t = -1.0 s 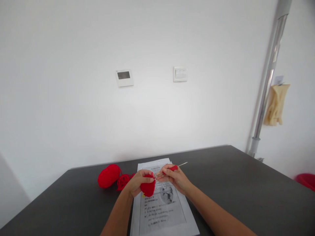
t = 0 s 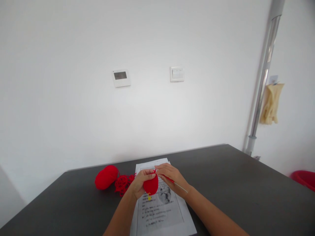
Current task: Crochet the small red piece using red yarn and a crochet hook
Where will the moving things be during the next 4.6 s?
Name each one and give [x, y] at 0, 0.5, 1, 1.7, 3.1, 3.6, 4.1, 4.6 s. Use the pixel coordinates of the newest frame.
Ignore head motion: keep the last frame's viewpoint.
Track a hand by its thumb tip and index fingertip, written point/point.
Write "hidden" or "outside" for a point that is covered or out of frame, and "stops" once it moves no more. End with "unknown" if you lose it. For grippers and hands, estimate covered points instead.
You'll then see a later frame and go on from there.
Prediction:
crochet hook with red grip: [170, 180] [169, 179] [169, 176] [169, 174] [170, 172] [165, 181] [164, 181] [164, 183]
left hand: [156, 175]/[156, 174] [156, 175]/[158, 163] [157, 173]/[158, 163] [157, 175]/[157, 165] [157, 180]/[157, 173] [156, 177]/[156, 170] [155, 175]/[155, 168] [155, 174]/[156, 166]
right hand: [160, 176]/[154, 175] [158, 176]/[153, 176] [158, 174]/[155, 174] [159, 174]/[157, 174] [160, 178]/[160, 179] [159, 179]/[157, 183] [158, 177]/[157, 181] [157, 177]/[154, 180]

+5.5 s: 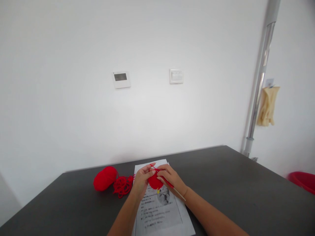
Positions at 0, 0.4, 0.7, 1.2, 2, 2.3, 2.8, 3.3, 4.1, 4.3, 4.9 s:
small red crochet piece: [156, 181] [155, 181] [155, 178] [153, 182] [153, 185] [151, 186] [150, 185] [150, 184] [149, 186] [150, 185] [149, 190]
crochet hook with red grip: [169, 184] [170, 184] [167, 186] [165, 183] [170, 173] [169, 174] [172, 168] [170, 168] [168, 182] [168, 181] [167, 185]
left hand: [156, 171]/[156, 163] [155, 173]/[155, 164] [156, 170]/[155, 163] [153, 174]/[153, 163] [154, 176]/[155, 168] [155, 177]/[155, 171] [155, 175]/[154, 169] [154, 174]/[154, 168] [153, 177]/[153, 173] [153, 177]/[154, 172] [153, 181]/[157, 170]
right hand: [159, 177]/[156, 176] [160, 179]/[155, 176] [159, 178]/[153, 174] [157, 178]/[154, 178] [160, 174]/[159, 177] [160, 176]/[159, 179] [164, 167]/[164, 171] [164, 166]/[163, 169] [157, 181]/[152, 179] [157, 180]/[152, 179] [157, 183]/[151, 181]

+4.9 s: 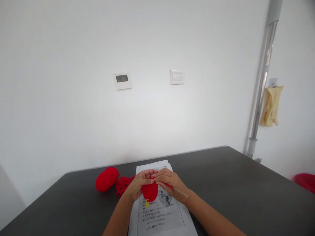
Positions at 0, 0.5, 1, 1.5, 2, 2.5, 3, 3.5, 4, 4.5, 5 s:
small red crochet piece: [150, 191] [155, 183] [155, 184] [148, 188] [147, 188] [143, 188] [140, 191] [141, 193] [142, 192] [144, 193] [145, 190]
crochet hook with red grip: [169, 186] [169, 183] [165, 190] [169, 181] [168, 183] [169, 175] [169, 176] [170, 176] [170, 175] [170, 173] [168, 173]
left hand: [155, 182]/[158, 171] [157, 171]/[156, 163] [158, 172]/[160, 165] [154, 180]/[159, 170] [154, 178]/[157, 168] [151, 177]/[154, 168] [149, 181]/[154, 174] [149, 184]/[154, 176] [150, 185]/[151, 181] [151, 188]/[150, 185] [151, 182]/[150, 180]
right hand: [158, 184]/[152, 182] [159, 177]/[155, 176] [157, 180]/[154, 179] [158, 178]/[153, 179] [158, 180]/[152, 180] [157, 175]/[154, 176] [158, 179]/[153, 180] [160, 180]/[155, 181] [160, 180]/[156, 182] [162, 177]/[160, 180] [161, 171]/[159, 175]

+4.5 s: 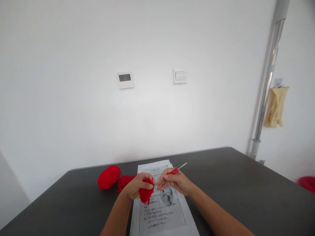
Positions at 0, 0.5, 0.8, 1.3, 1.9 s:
small red crochet piece: [146, 191] [148, 189] [148, 187] [150, 187] [153, 187]
crochet hook with red grip: [172, 173] [170, 173] [172, 173] [170, 184] [170, 182]
left hand: [153, 187]/[152, 184] [153, 181]/[152, 179] [154, 176]/[152, 175] [158, 177]/[160, 168] [159, 178]/[160, 164]
right hand: [164, 176]/[162, 180] [163, 171]/[161, 174] [161, 172]/[158, 174] [160, 181]/[154, 179] [161, 177]/[156, 177]

